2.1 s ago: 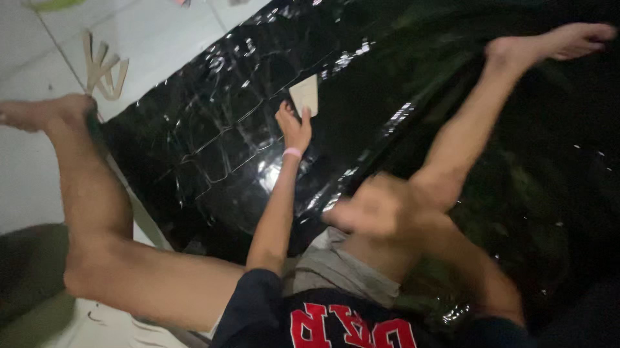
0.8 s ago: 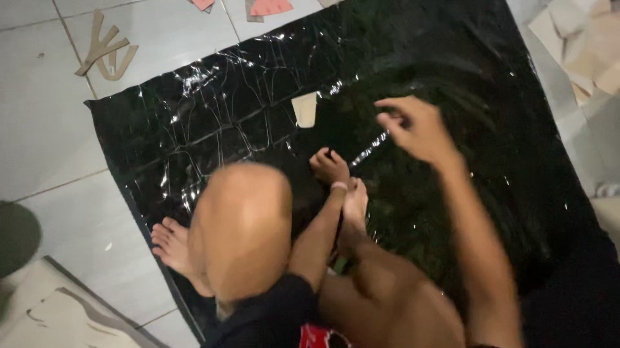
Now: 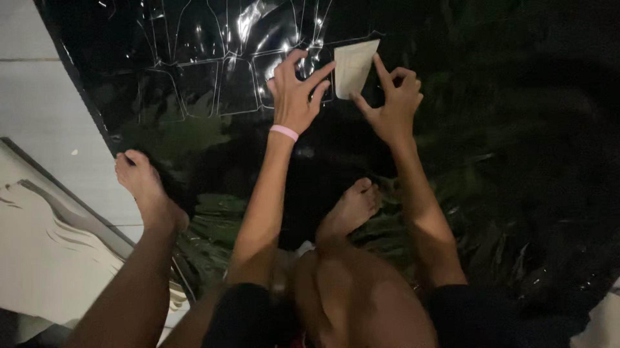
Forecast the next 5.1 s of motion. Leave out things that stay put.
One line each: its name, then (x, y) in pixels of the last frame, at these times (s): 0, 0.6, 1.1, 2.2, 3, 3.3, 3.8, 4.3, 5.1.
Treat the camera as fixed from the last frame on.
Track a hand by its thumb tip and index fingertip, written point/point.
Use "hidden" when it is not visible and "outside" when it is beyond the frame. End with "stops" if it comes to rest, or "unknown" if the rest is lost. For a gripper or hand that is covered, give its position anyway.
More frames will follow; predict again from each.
beige cardboard template: (354, 68) (355, 70) (354, 67) (354, 59) (344, 58) (400, 81) (393, 71) (393, 71) (385, 71)
left hand: (326, 88)/(331, 69) (336, 94)/(332, 70) (370, 112)/(371, 92) (346, 86)/(356, 58) (344, 73)/(328, 45) (401, 120)/(383, 107) (356, 77)/(380, 63) (353, 77)/(381, 62) (379, 111)/(391, 95)
right hand: (350, 100)/(376, 60) (352, 101)/(376, 63) (356, 105)/(348, 93) (399, 59)/(390, 53) (406, 95)/(400, 85) (400, 104)/(423, 88) (377, 96)/(413, 69) (374, 95)/(411, 67) (385, 100)/(378, 93)

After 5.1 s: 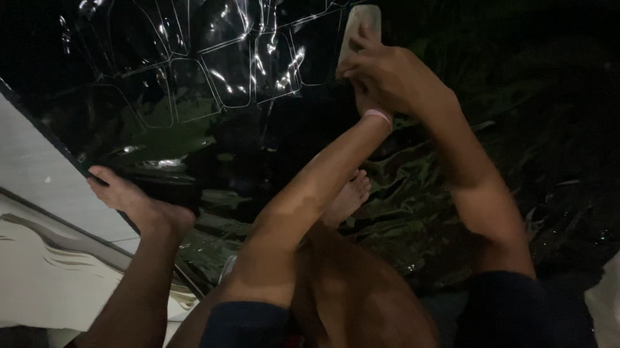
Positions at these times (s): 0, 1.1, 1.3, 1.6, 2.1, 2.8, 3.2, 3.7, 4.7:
beige cardboard template: (359, 39) (367, 41) (366, 45) (368, 44) (329, 32) (403, 30) (403, 28) (417, 21) (184, 45)
left hand: (358, 86)/(370, 66) (341, 63)/(361, 38) (340, 55)/(358, 40) (345, 63)/(361, 39) (317, 19)/(308, 16) (368, 39)/(375, 20) (353, 51)/(387, 24) (392, 55)/(385, 36) (241, 82)/(230, 67)
right hand: (355, 80)/(345, 73) (374, 97)/(358, 87) (409, 73)/(395, 65) (374, 97)/(359, 86) (463, 76)/(447, 70) (407, 57)/(436, 21) (406, 52)/(434, 18) (417, 54)/(453, 17) (204, 55)/(184, 41)

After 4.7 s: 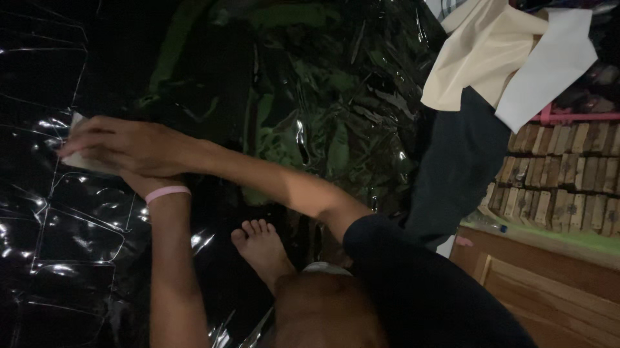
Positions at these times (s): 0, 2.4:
beige cardboard template: (85, 147) (272, 57)
left hand: (157, 152)/(140, 144) (250, 69)/(250, 48)
right hand: (91, 157)/(68, 153) (311, 60)/(295, 59)

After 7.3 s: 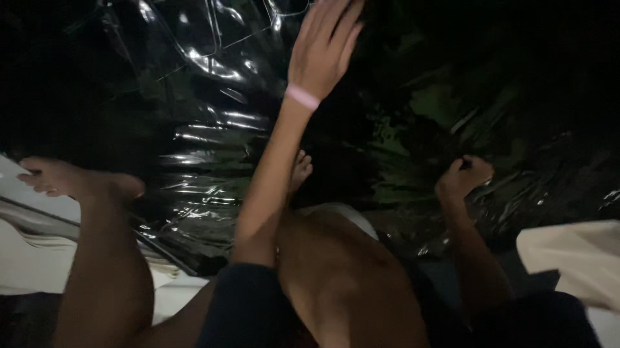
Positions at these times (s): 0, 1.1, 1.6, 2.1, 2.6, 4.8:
left hand: (359, 25)/outside (389, 99)/(387, 85) (433, 145)/(431, 136) outside outside outside
right hand: (461, 160)/(465, 161) (436, 126)/(445, 116) (405, 29)/outside outside outside outside

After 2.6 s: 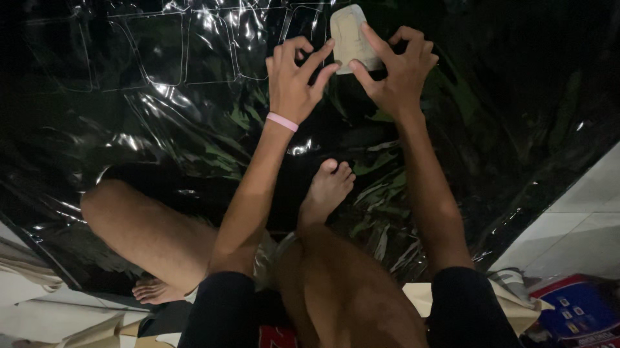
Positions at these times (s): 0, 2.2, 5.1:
beige cardboard template: (353, 40) (365, 53) (386, 61)
left hand: (335, 67)/(332, 41) (335, 51)/(339, 56) (403, 64)/(401, 57)
right hand: (354, 66)/(367, 31) (411, 48)/(399, 44) (411, 84)/(414, 73)

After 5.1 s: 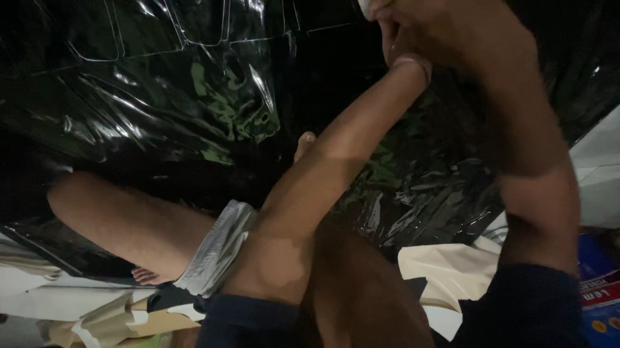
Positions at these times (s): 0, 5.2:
right hand: (388, 36)/(390, 22) (470, 29)/(461, 25)

